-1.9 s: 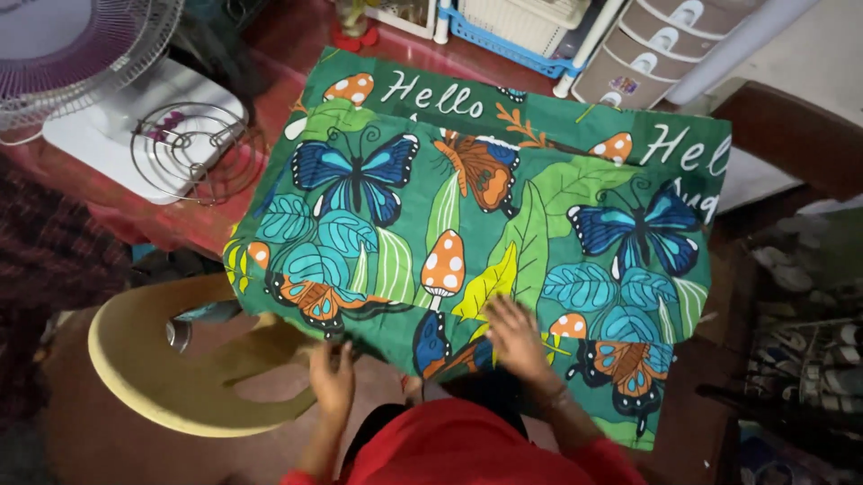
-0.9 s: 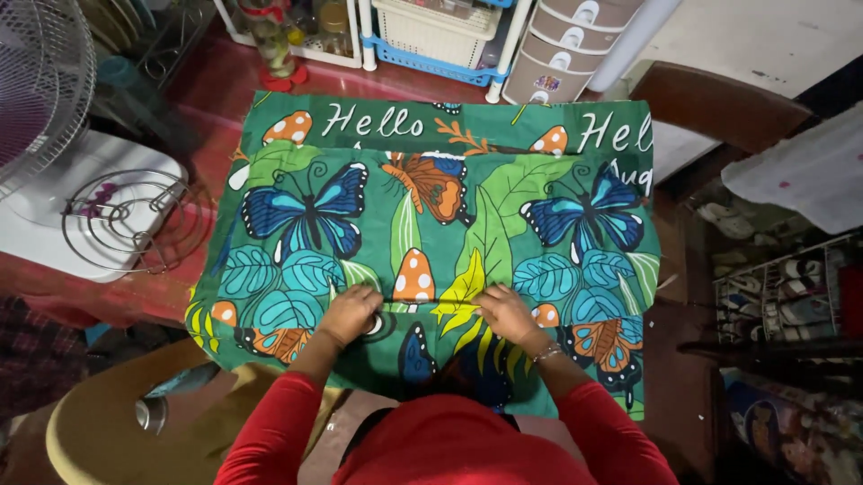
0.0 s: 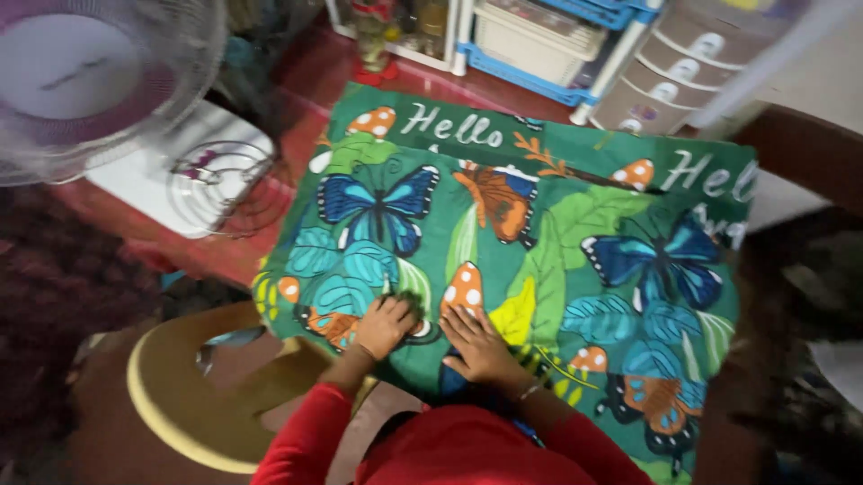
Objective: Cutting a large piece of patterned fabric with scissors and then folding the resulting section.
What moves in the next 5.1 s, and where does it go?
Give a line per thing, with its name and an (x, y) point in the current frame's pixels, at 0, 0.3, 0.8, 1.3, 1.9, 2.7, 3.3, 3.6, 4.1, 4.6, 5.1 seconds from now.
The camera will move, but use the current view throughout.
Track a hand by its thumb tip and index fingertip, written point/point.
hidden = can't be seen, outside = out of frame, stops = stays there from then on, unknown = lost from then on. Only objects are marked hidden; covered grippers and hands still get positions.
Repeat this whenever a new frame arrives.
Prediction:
folded green butterfly-print fabric strip: (483, 249) (483, 252) (483, 251) (481, 250) (483, 251) (503, 253) (502, 247) (499, 254) (514, 256) (532, 248) (519, 246)
left hand: (421, 323)/(414, 320) (303, 293)/(297, 292) (296, 273)/(292, 288) (274, 265)/(276, 267) (321, 280)/(299, 277) (319, 278)/(283, 253) (496, 334)/(485, 295) (511, 340)/(501, 304) (514, 338)/(508, 298) (516, 331)/(509, 292) (513, 331)/(505, 293)
right hand: (442, 361)/(438, 320) (440, 360)/(436, 320) (441, 359)/(436, 318) (441, 356)/(435, 317) (439, 358)/(435, 318) (445, 360)/(441, 317) (717, 362)/(704, 371) (721, 360)/(716, 350) (727, 358)/(741, 345) (763, 305)/(749, 304) (790, 311)/(794, 310)

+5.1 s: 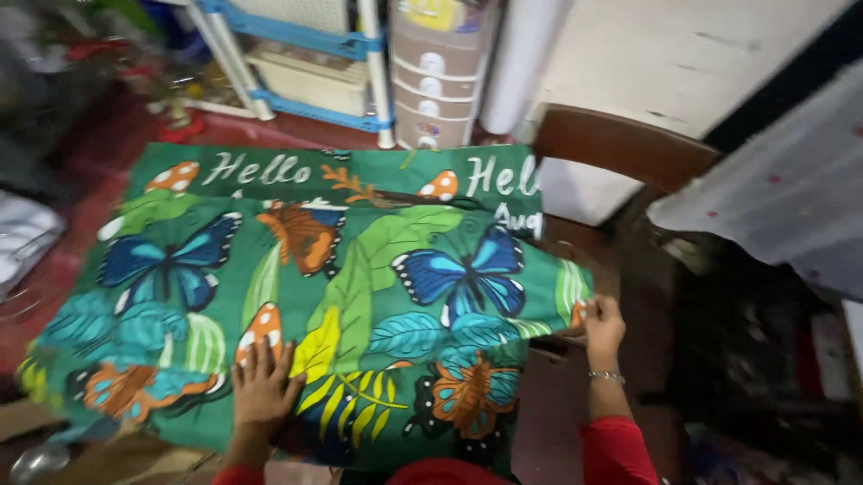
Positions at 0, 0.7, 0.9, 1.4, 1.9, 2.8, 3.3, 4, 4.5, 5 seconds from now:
folded green butterfly-print fabric strip: (299, 287) (297, 293) (295, 294) (292, 295) (307, 297) (350, 297) (350, 302) (350, 312) (349, 308) (348, 304)
left hand: (306, 375)/(292, 337) (300, 376)/(286, 340) (301, 377)/(286, 340) (295, 383)/(275, 347) (126, 362)/(108, 377) (157, 358)/(157, 358) (132, 361)/(126, 363) (130, 360)/(122, 358) (127, 364)/(122, 333) (194, 340)/(179, 311)
right hand: (588, 299)/(591, 297) (569, 268)/(569, 245) (569, 272)/(584, 239) (419, 389)/(415, 384) (424, 377)/(433, 366) (510, 354)/(527, 331) (536, 357)/(536, 345) (513, 299)/(548, 293) (518, 303)/(527, 285) (458, 268)/(451, 268)

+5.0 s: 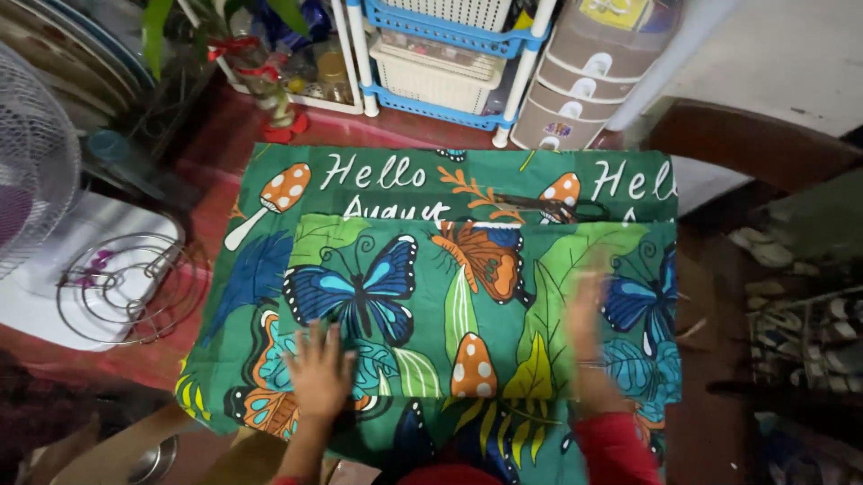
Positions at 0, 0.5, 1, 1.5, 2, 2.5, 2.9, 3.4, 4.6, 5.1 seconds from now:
left hand: (349, 355)/(333, 325) (379, 365)/(354, 325) (382, 362)/(355, 321) (386, 365)/(359, 321) (388, 362)/(359, 317) (366, 362)/(340, 329) (267, 378)/(265, 383) (275, 358)/(265, 359) (276, 392)/(270, 349) (234, 325)/(222, 323)
right hand: (598, 276)/(591, 276) (398, 250)/(406, 227) (399, 337)/(403, 307) (505, 281)/(511, 254) (535, 273)/(538, 251) (583, 376)/(598, 360) (634, 402)/(645, 399) (642, 392)/(657, 387) (700, 392)/(701, 378) (741, 381)/(731, 377)

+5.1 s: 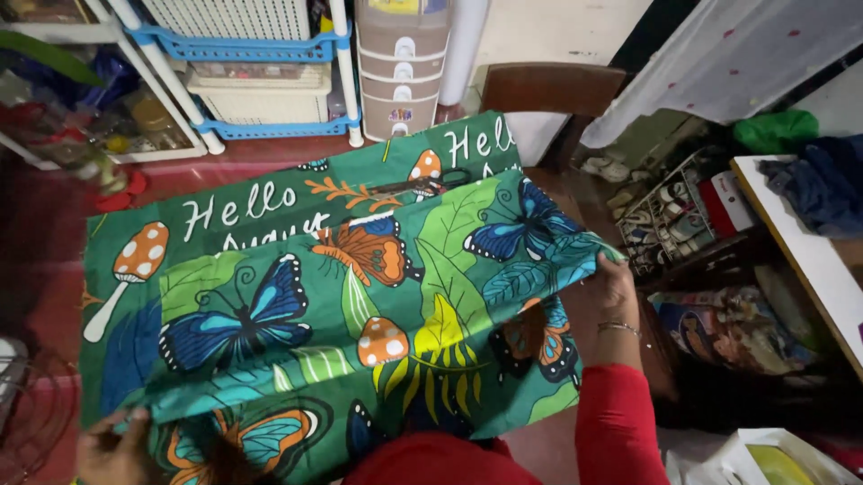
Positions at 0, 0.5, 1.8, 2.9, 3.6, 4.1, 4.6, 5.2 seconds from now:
folded green butterfly-print fabric strip: (380, 299) (367, 282) (339, 264) (330, 229) (354, 279) (353, 281) (353, 278) (359, 301)
left hand: (138, 407)/(122, 411) (104, 357)/(80, 341) (22, 334)/(28, 347) (44, 412)/(45, 394) (133, 442)/(126, 447) unknown
right hand: (595, 255)/(588, 256) (595, 225)/(610, 241) (607, 192)/(604, 185) (573, 194)/(579, 165) (565, 273)/(567, 279) (549, 267)/(555, 282) (560, 258)/(571, 265) (561, 299)/(564, 304)

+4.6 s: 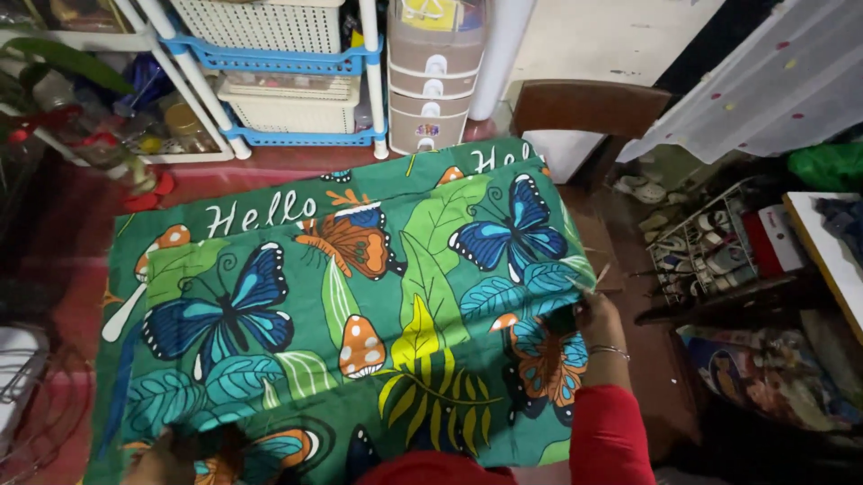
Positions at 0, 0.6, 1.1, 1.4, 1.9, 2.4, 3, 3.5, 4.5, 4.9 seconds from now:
folded green butterfly-print fabric strip: (364, 292) (369, 317) (371, 322) (364, 318) (366, 314) (365, 320) (365, 317) (376, 318) (362, 326) (361, 312)
left hand: (198, 431)/(174, 421) (125, 477)/(137, 467) (169, 484)/(125, 478) (192, 446)/(143, 439) (258, 411)/(214, 388) (263, 417)/(217, 398) (292, 360)/(268, 326) (270, 295)/(252, 271) (271, 297)/(250, 271) (285, 294)/(260, 271)
right hand: (583, 288)/(593, 297) (580, 331)/(583, 336) (577, 339)/(583, 341) (576, 306)/(601, 301) (513, 319)/(537, 300) (508, 320)/(532, 298) (423, 323)/(423, 291) (365, 258)/(363, 229) (333, 280)/(339, 278) (342, 268)/(336, 234)

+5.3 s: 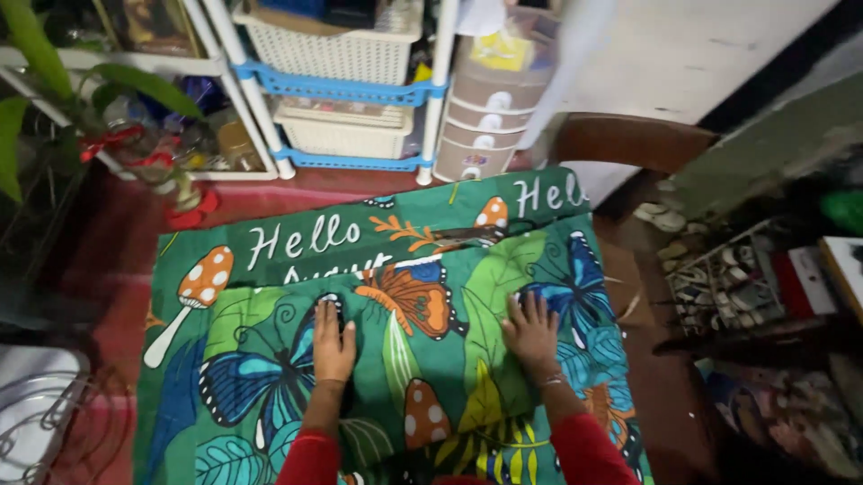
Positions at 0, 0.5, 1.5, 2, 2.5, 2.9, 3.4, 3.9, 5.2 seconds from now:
left hand: (354, 324)/(333, 299) (406, 418)/(381, 382) (415, 427)/(385, 387) (505, 428)/(475, 384) (503, 416)/(469, 375) (505, 414)/(474, 374) (499, 423)/(464, 387) (374, 380)/(354, 352) (342, 342)/(336, 314)
right hand: (500, 321)/(507, 295) (526, 379)/(535, 348) (632, 359)/(615, 366) (632, 355)/(634, 338) (653, 342)/(634, 333) (622, 350)/(622, 348) (609, 372)/(603, 355) (669, 361)/(663, 360) (484, 297)/(478, 276)

